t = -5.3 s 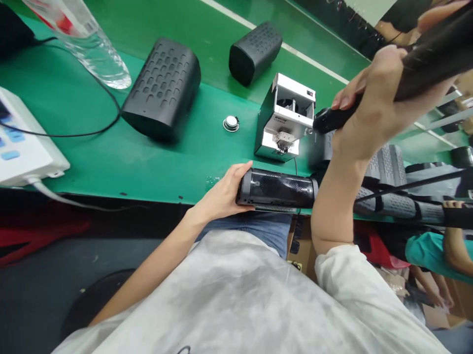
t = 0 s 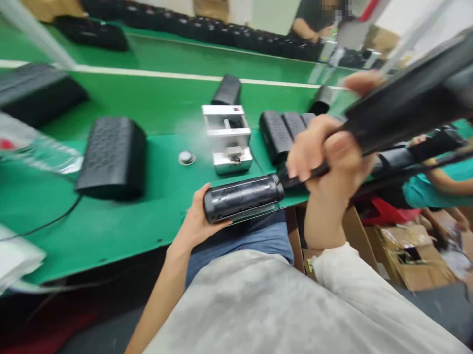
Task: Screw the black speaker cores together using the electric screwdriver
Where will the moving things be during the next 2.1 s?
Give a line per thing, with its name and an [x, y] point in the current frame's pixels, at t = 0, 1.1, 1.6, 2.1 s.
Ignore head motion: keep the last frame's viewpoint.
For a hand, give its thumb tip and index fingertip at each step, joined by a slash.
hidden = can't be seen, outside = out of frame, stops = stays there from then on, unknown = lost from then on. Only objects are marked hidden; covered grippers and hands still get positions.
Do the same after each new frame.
black electric screwdriver: [392, 110] [359, 141] hidden hidden
right hand: [298, 144]/[330, 93] [348, 99]/[360, 129] unknown

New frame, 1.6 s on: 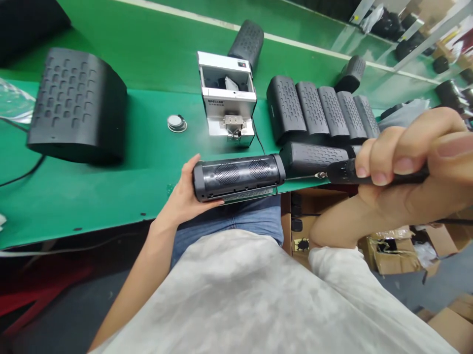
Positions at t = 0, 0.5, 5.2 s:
black speaker core with glossy grille: [239, 177] [241, 180] [227, 168]
left hand: [226, 203]/[199, 156] [222, 202]/[203, 161] [200, 189]/[189, 154]

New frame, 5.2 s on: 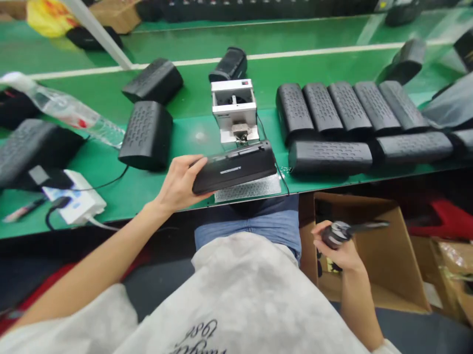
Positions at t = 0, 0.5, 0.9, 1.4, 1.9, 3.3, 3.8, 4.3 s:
black electric screwdriver: [335, 235] [317, 192] [291, 133] outside outside hidden hidden outside
black speaker core with glossy grille: [235, 168] [243, 179] [238, 177] [242, 179] [243, 177] hidden hidden [246, 180]
left hand: [213, 186]/[203, 157] [222, 198]/[224, 185] [225, 196]/[200, 152] [233, 203]/[202, 160] [233, 201]/[211, 161] unknown

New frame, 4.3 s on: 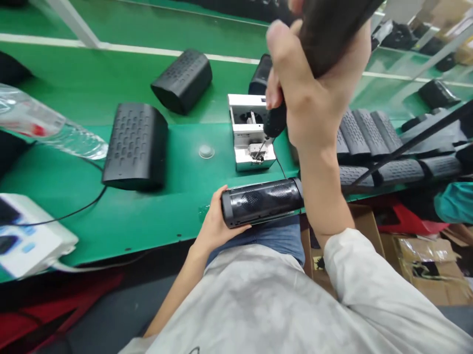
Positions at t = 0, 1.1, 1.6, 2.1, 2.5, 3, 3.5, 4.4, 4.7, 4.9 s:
black electric screwdriver: [321, 44] [269, 77] [267, 102] [265, 123] [342, 36] [318, 55] [394, 98] [339, 117] [337, 120] [349, 107]
left hand: [248, 223]/[227, 186] [254, 228]/[231, 188] [259, 241]/[240, 191] [258, 234]/[236, 190] [252, 224]/[231, 186] [252, 224]/[230, 186] [251, 223]/[233, 188] [241, 224]/[224, 187] [240, 220]/[224, 187] [245, 220]/[227, 187]
right hand: [273, 27]/[280, 8] [238, 115]/[247, 81] unknown

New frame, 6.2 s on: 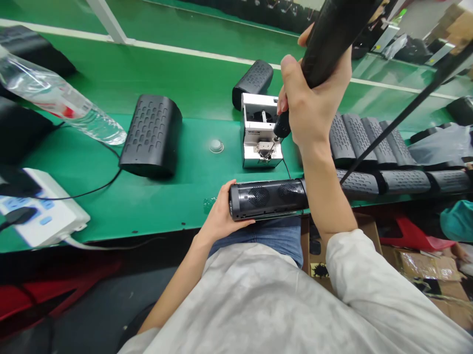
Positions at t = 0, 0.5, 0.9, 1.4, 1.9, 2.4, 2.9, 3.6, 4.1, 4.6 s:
black electric screwdriver: [321, 51] [425, 85] [393, 98] [380, 115] [425, 102] [338, 45] [370, 184] [241, 241] [245, 217] hidden
black speaker core with glossy grille: [269, 199] [268, 199] [268, 200] [266, 200] [271, 199] [270, 198] [272, 199] [267, 202] [260, 202] [271, 197]
right hand: [275, 42]/[302, 53] [382, 72]/[412, 59] [341, 108]/[357, 102] [331, 124]/[346, 118] [384, 94]/[400, 81] [294, 56]/[310, 49] [352, 114]/[364, 151] [194, 222]/[208, 223] [200, 217]/[219, 198] unknown

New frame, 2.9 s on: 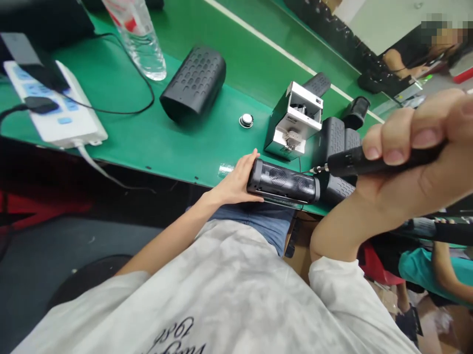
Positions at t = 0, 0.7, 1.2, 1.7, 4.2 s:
black electric screwdriver: [429, 152] [354, 146] [321, 154] outside outside
black speaker core with glossy grille: [284, 184] [280, 184] [272, 183] [282, 182] [273, 182]
left hand: [263, 204]/[259, 150] [263, 201]/[261, 152] [262, 199]/[264, 158] [258, 194]/[258, 151] [256, 193]/[251, 155]
right hand: [445, 94]/[435, 127] [287, 140]/[306, 141] [269, 150]/[290, 141] [444, 89]/[406, 112] [454, 135]/outside

